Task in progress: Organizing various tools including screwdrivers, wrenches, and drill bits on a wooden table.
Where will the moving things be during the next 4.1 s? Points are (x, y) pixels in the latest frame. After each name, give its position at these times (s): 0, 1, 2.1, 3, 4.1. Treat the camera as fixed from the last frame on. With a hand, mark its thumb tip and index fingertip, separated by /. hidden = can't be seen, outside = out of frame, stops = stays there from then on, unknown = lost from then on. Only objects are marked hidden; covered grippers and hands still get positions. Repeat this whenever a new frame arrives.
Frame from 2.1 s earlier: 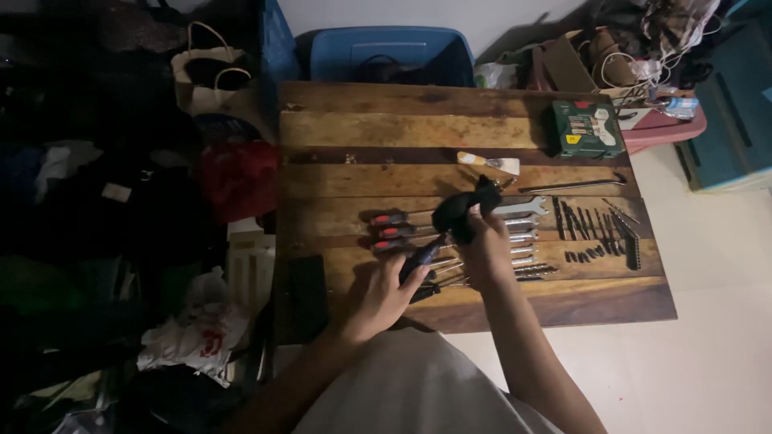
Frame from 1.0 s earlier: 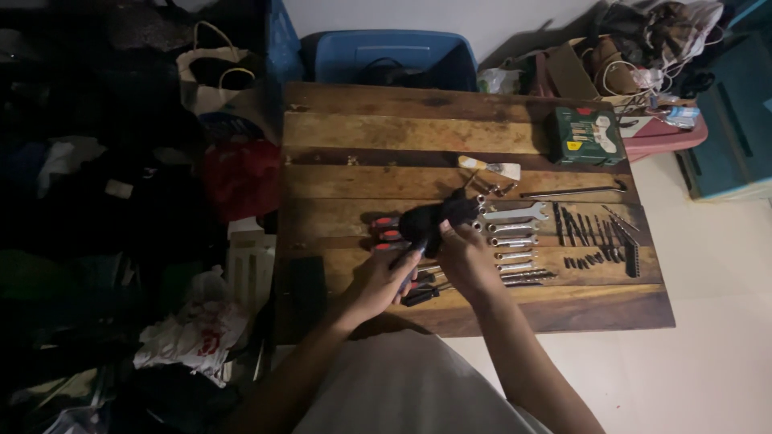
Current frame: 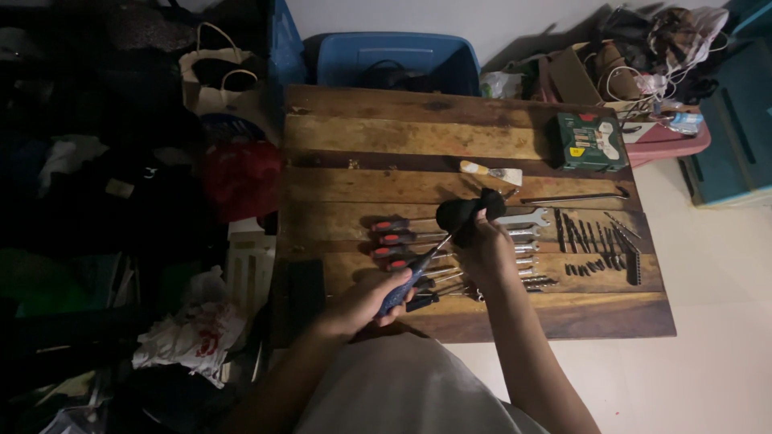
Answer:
blue-handled screwdriver: (423, 262) (406, 248) (427, 213) (401, 223) (401, 224)
black cloth: (468, 213) (437, 218) (424, 242) (421, 243) (425, 261)
left hand: (408, 271)/(407, 300) (421, 248)/(410, 250) (424, 254)/(403, 268) (405, 227)/(397, 234) (403, 236)/(408, 245)
right hand: (483, 208)/(465, 204) (438, 221)/(433, 226) (433, 250)/(420, 239) (411, 256)/(417, 251) (430, 256)/(405, 266)

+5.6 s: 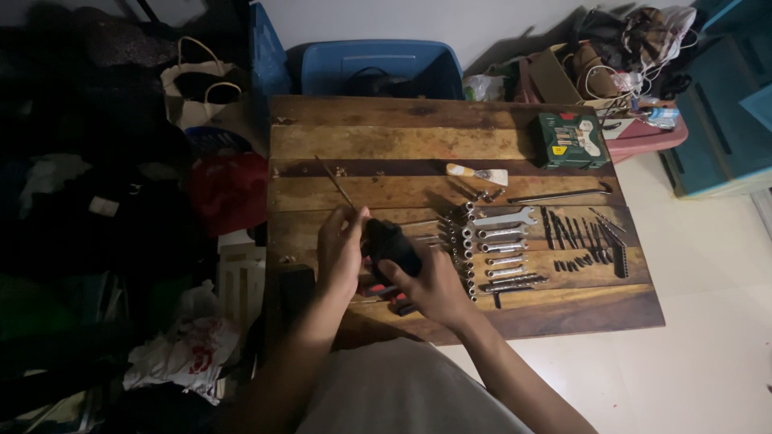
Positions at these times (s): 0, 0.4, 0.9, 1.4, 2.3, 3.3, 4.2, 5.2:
blue-handled screwdriver: (359, 217) (353, 219) (379, 224) (357, 217) (359, 224) (363, 216) (380, 224) (398, 214)
black cloth: (391, 247) (383, 256) (399, 261) (387, 257) (390, 260) (409, 255) (402, 261) (410, 251)
left hand: (362, 208)/(366, 223) (352, 202)/(353, 216) (387, 224)/(386, 232) (353, 203)/(357, 212) (358, 208)/(356, 218) (354, 202)/(359, 205) (387, 217)/(388, 226) (400, 234)/(414, 239)
right hand: (385, 265)/(395, 260) (388, 297)/(396, 232) (387, 262)/(393, 257) (380, 268)/(380, 260) (391, 281)/(397, 234) (412, 257)/(380, 272) (393, 272)/(399, 252) (421, 243)/(405, 250)

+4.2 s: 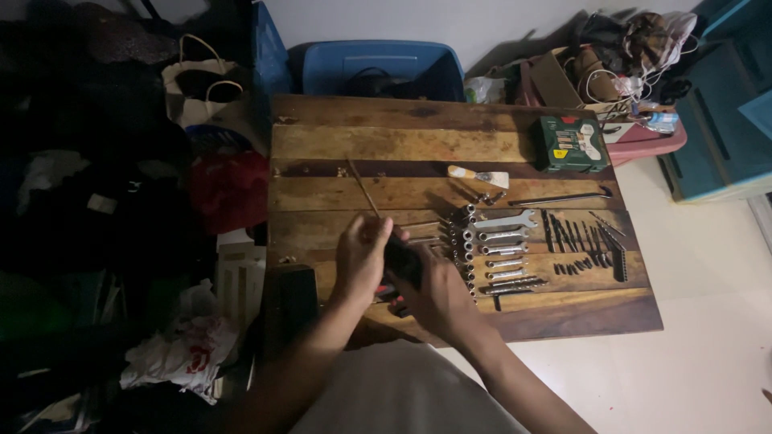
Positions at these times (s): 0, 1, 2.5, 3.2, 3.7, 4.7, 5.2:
blue-handled screwdriver: (382, 224) (403, 214) (375, 201) (376, 197) (376, 198) (370, 202) (370, 202)
black cloth: (404, 262) (412, 252) (410, 278) (413, 281) (412, 282) (454, 284) (466, 296)
left hand: (389, 218)/(390, 227) (402, 235)/(416, 241) (369, 214)/(365, 204) (366, 208)/(366, 197) (369, 211)/(367, 197) (432, 188)/(439, 172) (436, 180)/(438, 170)
right hand: (394, 273)/(401, 253) (422, 244)/(407, 251) (414, 281)/(416, 267) (414, 282)/(412, 283) (414, 282)/(414, 279) (454, 284)/(450, 276) (468, 291)/(464, 292)

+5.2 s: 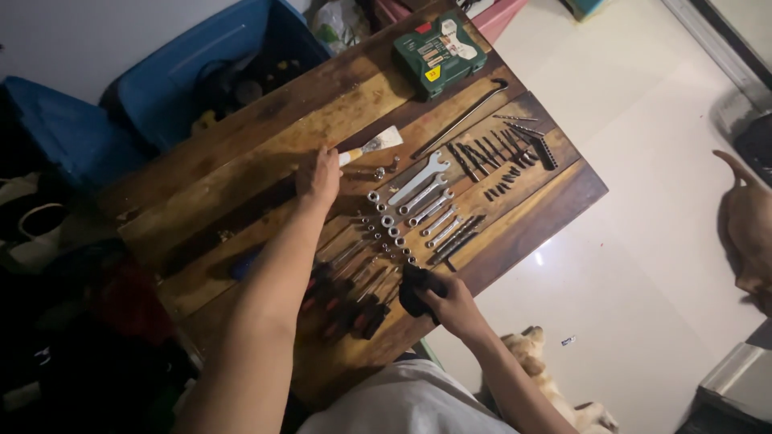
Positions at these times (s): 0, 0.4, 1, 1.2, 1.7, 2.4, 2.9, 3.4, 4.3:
black cloth: (420, 292) (416, 292) (376, 267) (354, 288) (359, 280) (380, 254) (350, 277) (394, 223) (398, 228)
putty knife with yellow handle: (365, 148) (357, 149) (323, 264) (330, 300) (338, 317) (357, 328) (330, 312) (354, 350) (345, 370)
left hand: (338, 170)/(333, 159) (336, 170)/(330, 165) (343, 289)/(325, 289) (351, 319)/(338, 322) (361, 319)/(361, 314) (375, 324)/(366, 321) (353, 308)/(350, 310) (376, 332)/(358, 331) (360, 352)/(346, 350)
right hand: (418, 288)/(417, 286) (417, 291)/(415, 291) (383, 275)/(373, 263) (363, 289)/(352, 283) (361, 280)/(356, 284) (380, 245)/(370, 243) (360, 278)/(339, 267) (399, 224)/(387, 216) (399, 224)/(384, 220)

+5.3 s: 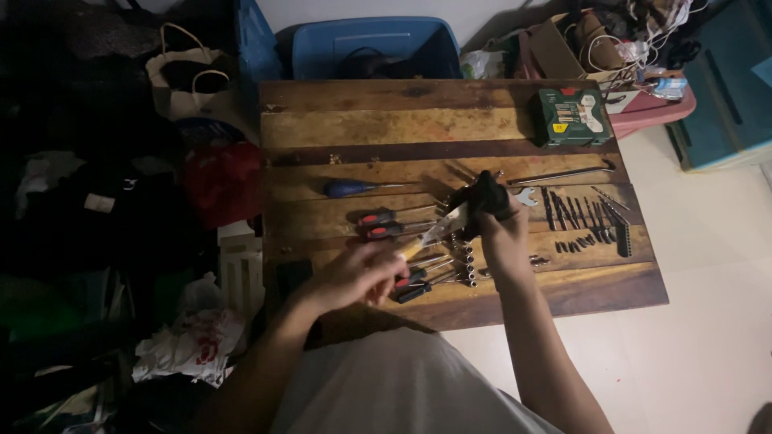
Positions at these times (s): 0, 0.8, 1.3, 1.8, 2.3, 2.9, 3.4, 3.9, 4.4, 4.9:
black cloth: (481, 201) (467, 200) (451, 206) (461, 206) (447, 208) (469, 202) (476, 199) (438, 212) (436, 215) (430, 215)
putty knife with yellow handle: (431, 235) (402, 195) (438, 222) (423, 230) (415, 219) (415, 233) (419, 233) (422, 213) (424, 190) (433, 187)
left hand: (404, 267)/(399, 275) (385, 227)/(391, 232) (426, 247)/(413, 231) (413, 257)/(399, 242) (405, 248)/(388, 233) (403, 254)/(393, 239) (405, 257)/(393, 241) (412, 242)/(399, 230) (411, 230)/(399, 218) (393, 212)/(386, 236)
right hand: (474, 214)/(468, 197) (479, 201)/(466, 186) (459, 204)/(452, 201) (463, 202)/(456, 197) (451, 210)/(441, 200) (458, 210)/(458, 198) (477, 200)/(479, 195) (434, 216)/(427, 216) (429, 228)/(421, 226) (430, 229)/(424, 223)

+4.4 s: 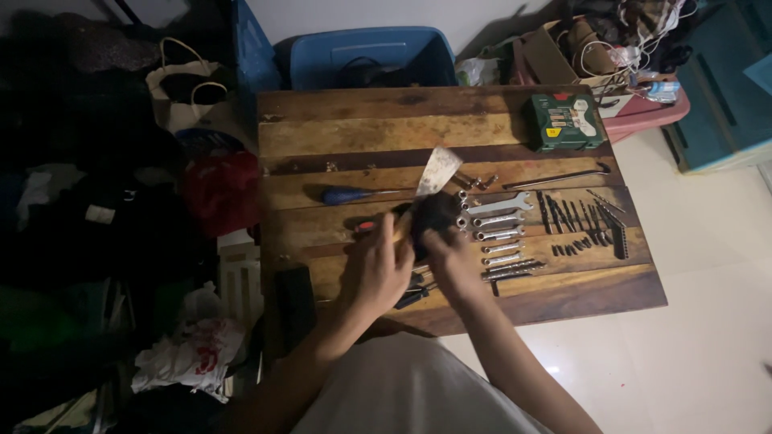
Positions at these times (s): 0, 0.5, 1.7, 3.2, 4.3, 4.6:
black cloth: (434, 219) (429, 220) (393, 258) (399, 246) (399, 264) (393, 263)
putty knife with yellow handle: (422, 195) (430, 192) (363, 207) (367, 212) (377, 211) (363, 213)
left hand: (410, 235)/(398, 223) (392, 218)/(386, 242) (360, 198)/(366, 203) (368, 209)/(373, 215) (370, 209)/(375, 215) (358, 201)/(362, 206)
right hand: (428, 233)/(420, 231) (429, 234)/(423, 228) (394, 262)/(384, 262) (406, 245)/(385, 263) (408, 265)/(392, 248) (395, 280)/(387, 244)

